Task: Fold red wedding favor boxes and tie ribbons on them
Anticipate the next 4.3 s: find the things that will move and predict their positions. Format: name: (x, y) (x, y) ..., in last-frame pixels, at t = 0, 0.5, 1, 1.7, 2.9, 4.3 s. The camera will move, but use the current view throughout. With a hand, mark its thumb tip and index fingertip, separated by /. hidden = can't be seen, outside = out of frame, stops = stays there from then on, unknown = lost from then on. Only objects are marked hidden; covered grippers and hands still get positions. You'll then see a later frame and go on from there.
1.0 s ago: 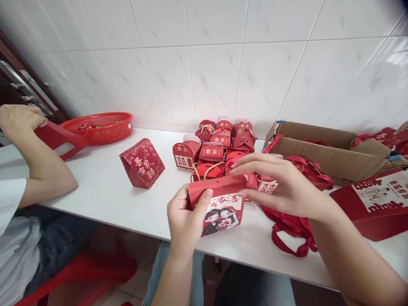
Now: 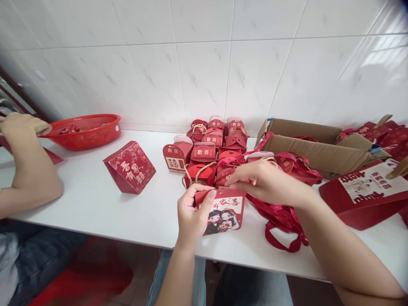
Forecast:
open cardboard box of ribbons: (311, 148) (309, 143) (296, 131) (299, 131) stops
right hand: (234, 181)/(227, 188) (306, 153)/(305, 139) (295, 156)/(292, 155) (294, 143)/(292, 141) (281, 150)/(286, 150) (288, 146)/(286, 146)

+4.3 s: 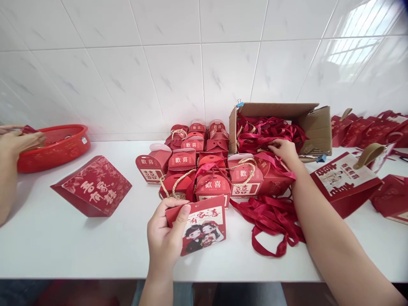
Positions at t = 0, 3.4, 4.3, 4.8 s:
red favor box with cartoon wedding couple: (200, 225) (197, 231) (195, 239) (193, 239)
open cardboard box of ribbons: (278, 132) (253, 143) stops
short dark red ribbon handle: hidden (182, 293) (174, 247) (172, 243)
right hand: (269, 146)/(267, 145) (226, 240)/(211, 269) (206, 214)/(206, 222) (203, 210)/(208, 214)

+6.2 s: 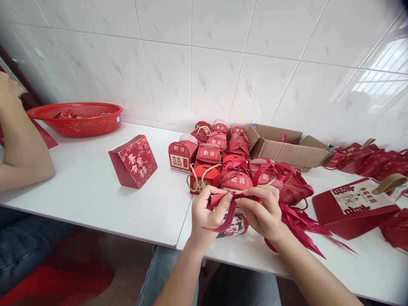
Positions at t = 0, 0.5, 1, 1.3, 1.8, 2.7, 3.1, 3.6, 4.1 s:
red favor box with cartoon wedding couple: (231, 218) (232, 215) (229, 210) (229, 210) (228, 203) (230, 211) (229, 213) (230, 217) (232, 226)
short dark red ribbon handle: (224, 224) (277, 203) (251, 188) (252, 188) (256, 190) (289, 188) (265, 195) (230, 215) (235, 199)
left hand: (229, 195)/(226, 199) (223, 199)/(236, 186) (240, 214)/(251, 210) (243, 211)/(248, 211) (237, 207)/(243, 208) (224, 196)/(207, 170) (224, 195)/(225, 192) (228, 202)/(231, 202) (229, 214)/(231, 204)
right hand: (246, 201)/(239, 203) (254, 210)/(256, 212) (253, 211)/(255, 213) (253, 209)/(254, 213) (252, 211)/(252, 212) (259, 204)/(263, 204) (249, 207)/(251, 210) (244, 204)/(240, 209) (241, 217)/(247, 216)

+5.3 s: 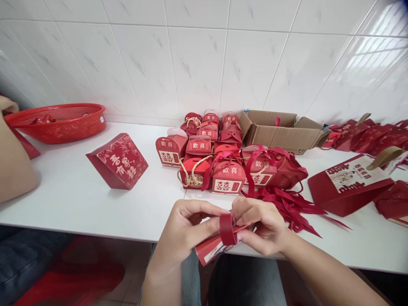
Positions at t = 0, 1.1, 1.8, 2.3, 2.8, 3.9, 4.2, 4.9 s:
red favor box with cartoon wedding couple: (218, 241) (221, 241) (224, 228) (224, 226) (222, 225) (228, 207) stops
short dark red ribbon handle: (227, 229) (231, 230) (229, 217) (237, 218) (239, 226) (224, 239) (224, 239) (230, 233)
left hand: (229, 223)/(229, 217) (226, 217)/(233, 222) (233, 232)/(232, 218) (237, 225)/(241, 222) (232, 227)/(239, 222) (218, 216)/(234, 226) (216, 216)/(234, 226) (217, 215)/(238, 223)
right hand: (237, 240)/(241, 234) (237, 238)/(242, 232) (237, 227)/(242, 226) (239, 224)/(245, 227) (240, 220)/(242, 223) (230, 221)/(225, 213) (230, 220)/(222, 214) (235, 217)/(228, 217)

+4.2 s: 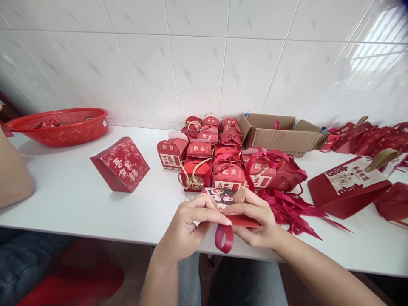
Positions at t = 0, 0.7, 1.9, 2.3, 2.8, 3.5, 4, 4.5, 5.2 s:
red favor box with cartoon wedding couple: (228, 208) (227, 207) (228, 208) (229, 207) (230, 210) (379, 233) (350, 179) (360, 165) (372, 173)
open cardboard box of ribbons: (280, 135) (280, 135) (280, 135) (280, 135) (280, 135) (280, 135) (280, 135) (280, 135) (286, 128)
short dark red ribbon handle: (224, 240) (229, 234) (231, 211) (232, 211) (234, 208) hidden hidden hidden hidden
left hand: (216, 217)/(233, 227) (217, 216)/(238, 223) (223, 205)/(213, 198) (225, 204)/(212, 196) (230, 208)/(214, 183) (240, 222)/(244, 204) (237, 219)/(241, 204) (222, 202)/(224, 190) (220, 197)/(223, 189)
right hand: (230, 221)/(223, 215) (234, 219)/(228, 218) (231, 212)/(230, 206) (233, 208)/(235, 206) (237, 216)/(236, 196) (378, 236)/outside (337, 181)/(366, 179) (340, 160)/(387, 158) (290, 149)/(290, 145)

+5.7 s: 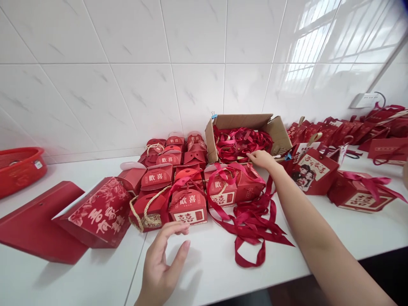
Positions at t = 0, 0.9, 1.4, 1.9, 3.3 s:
right hand: (246, 158)/(250, 158) (247, 160)/(250, 149) (243, 157)/(254, 144) (240, 156)/(244, 158) (236, 157)/(234, 150)

